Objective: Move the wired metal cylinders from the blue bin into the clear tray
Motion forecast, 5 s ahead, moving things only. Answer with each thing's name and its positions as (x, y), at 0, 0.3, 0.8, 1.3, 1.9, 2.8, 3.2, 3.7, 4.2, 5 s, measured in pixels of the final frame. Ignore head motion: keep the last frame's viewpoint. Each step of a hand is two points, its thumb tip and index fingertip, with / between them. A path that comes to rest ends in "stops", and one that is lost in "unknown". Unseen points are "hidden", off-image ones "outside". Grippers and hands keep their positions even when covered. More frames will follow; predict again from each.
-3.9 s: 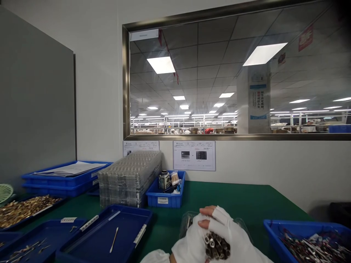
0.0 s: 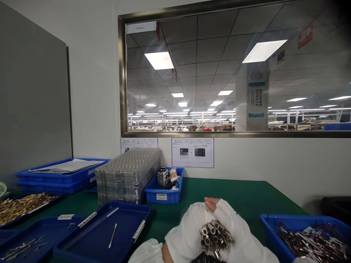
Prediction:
bunch of wired metal cylinders: (216, 238) (217, 235) (214, 214) (217, 220) (219, 226) (223, 229) (223, 232) (222, 234) (221, 228) (217, 229)
left hand: (218, 204)/(227, 207) (217, 216)/(221, 216) (223, 230)/(235, 229) (228, 242)/(234, 240) (231, 253)/(237, 250) (232, 261)/outside (232, 261)/(238, 261) outside (233, 252)/(238, 253) (212, 215)/(220, 206)
right hand: (212, 218)/(205, 203) (214, 226)/(207, 202) (236, 192)/(215, 190) (219, 211)/(214, 204) (220, 204)/(214, 202) (227, 201)/(216, 211) (217, 213)/(217, 214) (215, 215)/(210, 206) (228, 203)/(214, 204) unknown

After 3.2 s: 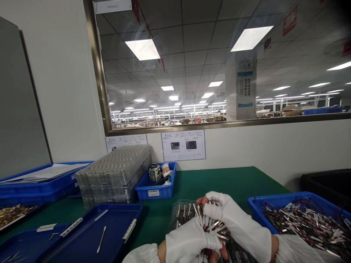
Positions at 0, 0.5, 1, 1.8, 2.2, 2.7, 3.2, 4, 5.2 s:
bunch of wired metal cylinders: (211, 223) (210, 225) (209, 219) (206, 222) (207, 228) (202, 224) (202, 226) (202, 230) (203, 233)
left hand: (221, 249)/(227, 248) (222, 253)/(227, 255) (221, 241)/(226, 241) (200, 208)/(209, 198) (199, 212)/(207, 197) (195, 208)/(202, 191) (197, 209)/(203, 190) (199, 211)/(205, 191) (199, 211)/(207, 192)
right hand: (205, 206)/(205, 207) (203, 208)/(199, 200) (215, 195)/(202, 197) unknown

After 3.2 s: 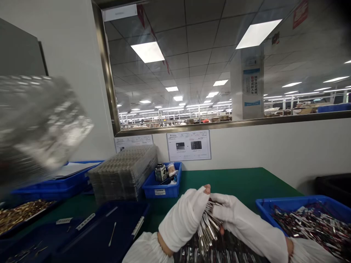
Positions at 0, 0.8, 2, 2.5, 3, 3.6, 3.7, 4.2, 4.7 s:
bunch of wired metal cylinders: (208, 225) (209, 229) (209, 233) (197, 209) (207, 220) (201, 195) (198, 194) (202, 197) (204, 199)
left hand: (203, 209)/(209, 190) (205, 210)/(211, 191) (205, 211)/(213, 192) (196, 198)/(198, 182) (202, 242)/(209, 241) (206, 198)/(211, 205) (205, 196)/(208, 203) (212, 204)/(211, 212) (213, 207)/(215, 209)

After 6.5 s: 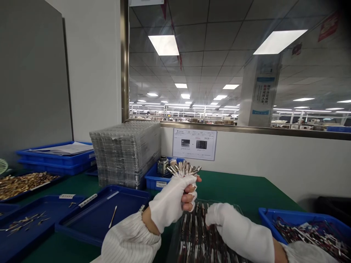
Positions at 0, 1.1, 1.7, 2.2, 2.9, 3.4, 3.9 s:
bunch of wired metal cylinders: (184, 170) (199, 187) (205, 193) (207, 193) (202, 190) (194, 179) (196, 181)
left hand: (197, 177)/(200, 179) (210, 187)/(210, 195) (216, 198)/(214, 206) (216, 197)/(214, 201) (213, 199)/(210, 201) (207, 182)/(205, 191) (205, 187)/(201, 192)
right hand: (209, 222)/(205, 229) (212, 202)/(211, 182) (213, 204)/(212, 185) (215, 199)/(213, 195) (224, 191)/(223, 190) (217, 219)/(212, 219) (229, 236)/(225, 233)

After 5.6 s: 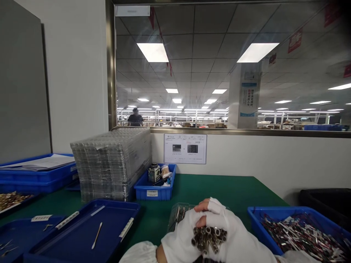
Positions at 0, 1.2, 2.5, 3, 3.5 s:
bunch of wired metal cylinders: (209, 237) (209, 232) (199, 203) (190, 193) (185, 187)
wired metal cylinder: hidden hidden (216, 205) (223, 191) hidden
right hand: (205, 243)/(196, 232) (207, 246)/(195, 224) (206, 207)/(203, 201) (226, 190)/(223, 188) (233, 233)/(238, 233)

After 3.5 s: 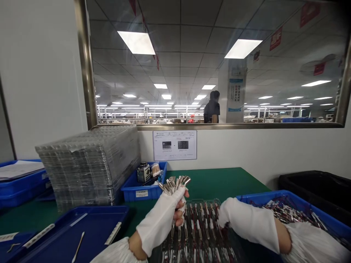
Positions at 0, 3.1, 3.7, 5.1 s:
bunch of wired metal cylinders: (174, 186) (163, 178) (170, 183) (190, 203)
left hand: (187, 186)/(188, 195) (175, 178)/(176, 189) (180, 187)/(182, 192) (196, 209)/(190, 217)

